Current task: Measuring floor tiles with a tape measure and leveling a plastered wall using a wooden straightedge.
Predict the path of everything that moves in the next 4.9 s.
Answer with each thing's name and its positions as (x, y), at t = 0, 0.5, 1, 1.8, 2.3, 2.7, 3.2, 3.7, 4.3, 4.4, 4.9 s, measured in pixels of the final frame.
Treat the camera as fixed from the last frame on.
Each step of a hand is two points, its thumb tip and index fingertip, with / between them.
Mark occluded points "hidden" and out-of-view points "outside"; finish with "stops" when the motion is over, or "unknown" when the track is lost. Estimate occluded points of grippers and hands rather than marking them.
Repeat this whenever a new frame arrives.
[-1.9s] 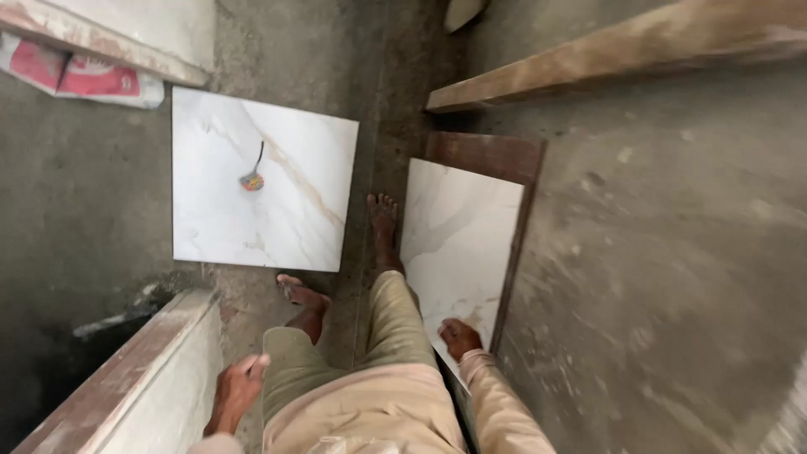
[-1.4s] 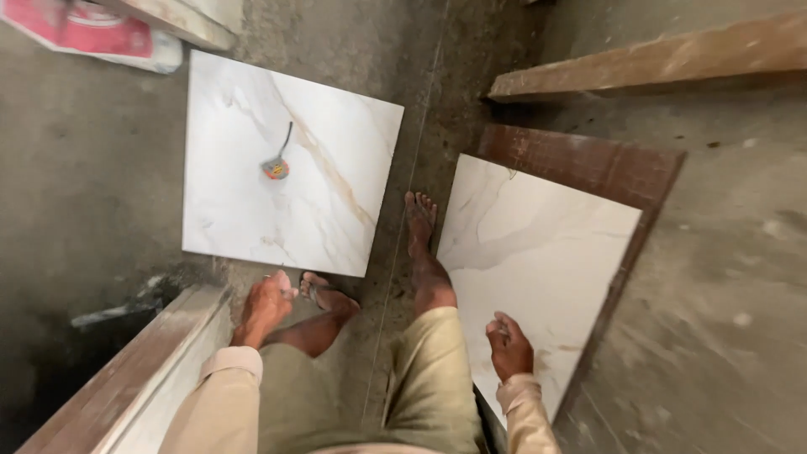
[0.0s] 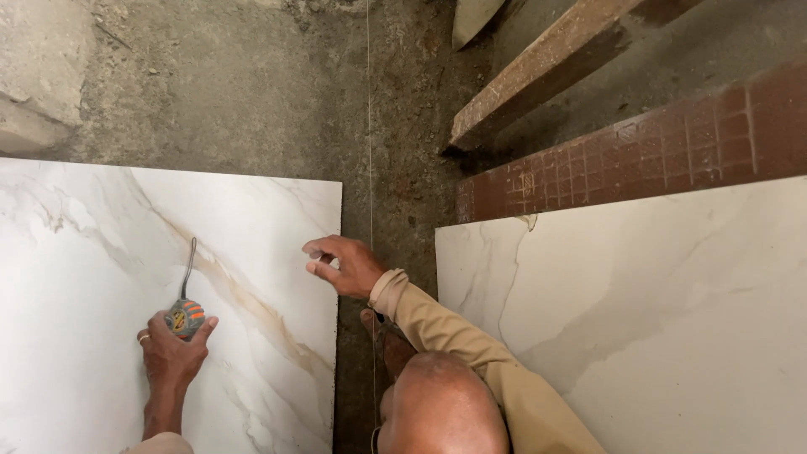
grey and orange tape measure: (185, 318) (195, 314) (281, 285) (316, 261) (428, 170) (433, 167) (420, 150) (419, 140) (417, 151) (418, 148) (401, 149)
left hand: (212, 321)/(163, 315) (221, 321)/(177, 312) (278, 301)/(273, 287) (300, 265)/(297, 275) unknown
right hand: (310, 266)/(306, 251) (295, 285)/(289, 269) (269, 302)/(265, 268) (306, 282)/(298, 246) (414, 166)/(421, 174) (417, 167)/(425, 171) (412, 149)/(418, 153) (410, 140)/(414, 145) (404, 141)/(407, 142) (402, 144)/(407, 140) (385, 142)/(389, 139)

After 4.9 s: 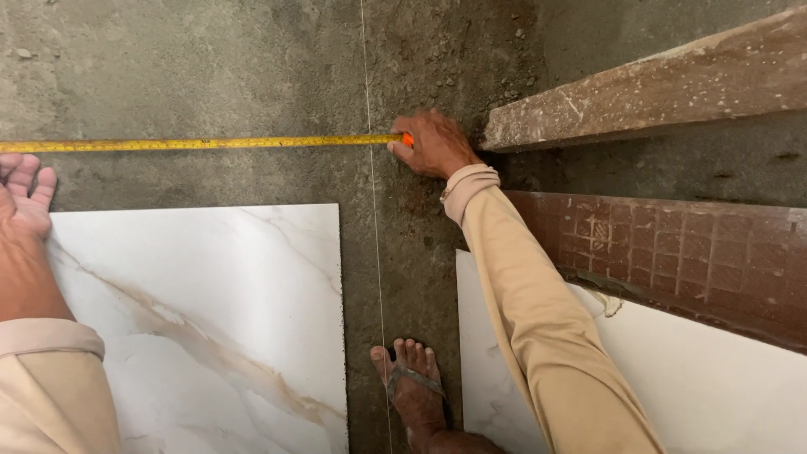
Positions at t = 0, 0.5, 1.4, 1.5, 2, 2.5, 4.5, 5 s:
grey and orange tape measure: (409, 139) (390, 140) (386, 141) (391, 139) (391, 137) (391, 139) outside outside
left hand: outside/(12, 159) (1, 162)/(15, 161) (1, 153)/outside (10, 149)/(8, 151) outside (2, 160)/(15, 165) unknown
right hand: (392, 145)/(397, 138) (377, 144)/(390, 149) (373, 145)/(379, 147) (370, 146)/(378, 148) (371, 145)/(371, 138) (378, 143)/(382, 149) outside outside

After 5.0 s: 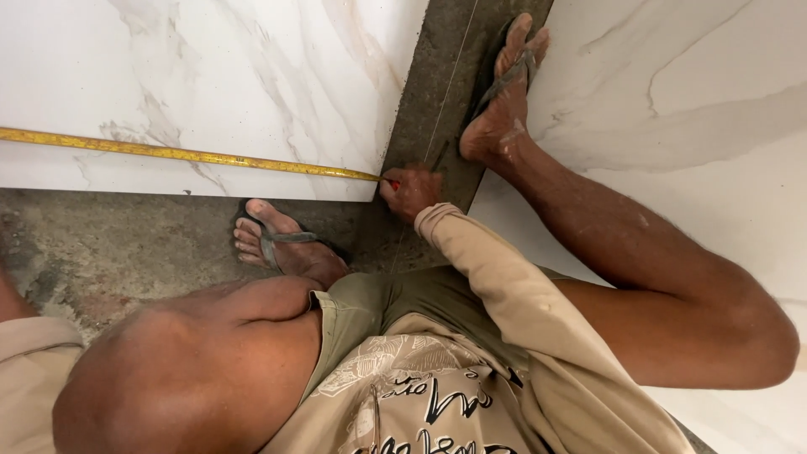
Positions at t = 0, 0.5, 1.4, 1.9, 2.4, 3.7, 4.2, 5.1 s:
grey and orange tape measure: (396, 184) (384, 182) (398, 145) (395, 135) (394, 136) (373, 146) (391, 151) outside
right hand: (383, 185)/(384, 179) (382, 184)/(381, 177) (396, 141)/(393, 143) (390, 137)/(394, 137) (387, 141)/(399, 148) (391, 140)/(387, 143) (404, 139)/(407, 135) outside

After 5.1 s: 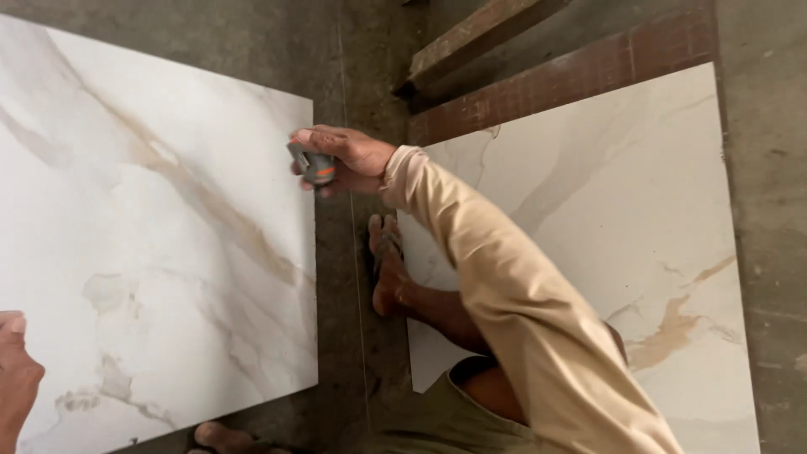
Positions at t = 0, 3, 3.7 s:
left hand: (20, 314)/(37, 319) outside (446, 113)/(421, 130)
right hand: (303, 141)/(302, 151) (452, 267)/(434, 232) (421, 246)/(396, 231)

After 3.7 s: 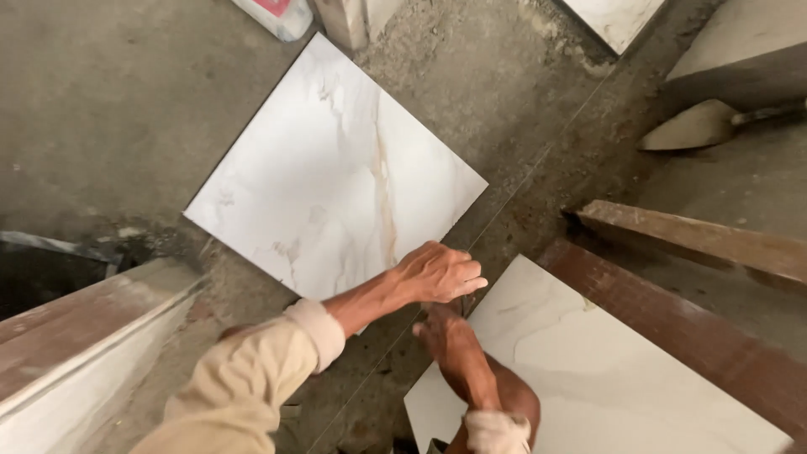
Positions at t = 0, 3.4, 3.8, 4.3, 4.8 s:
left hand: (477, 284)/(455, 281) outside outside outside outside
right hand: (420, 330)/(425, 310) outside outside outside outside

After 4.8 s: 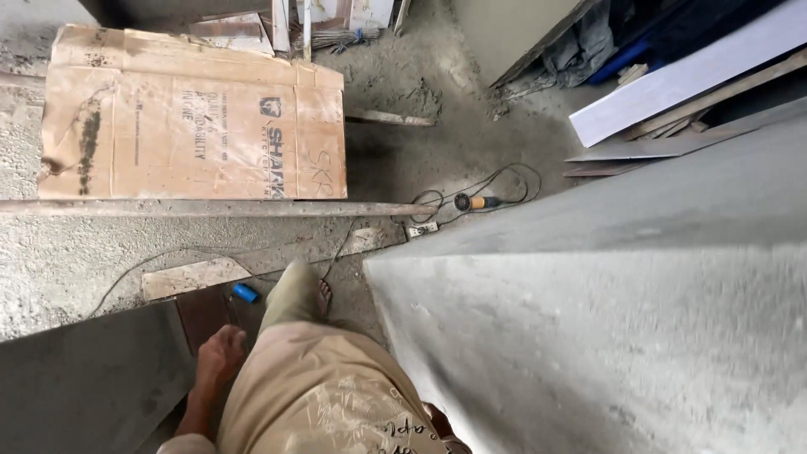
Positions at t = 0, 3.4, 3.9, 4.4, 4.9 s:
thin white strip: (306, 30) (306, 30) (306, 30) outside (334, 15)
wooden straightedge: (402, 16) (402, 16) (402, 16) outside outside
left hand: (242, 331)/(240, 333) outside unknown
right hand: (418, 410)/(419, 397) outside outside outside outside

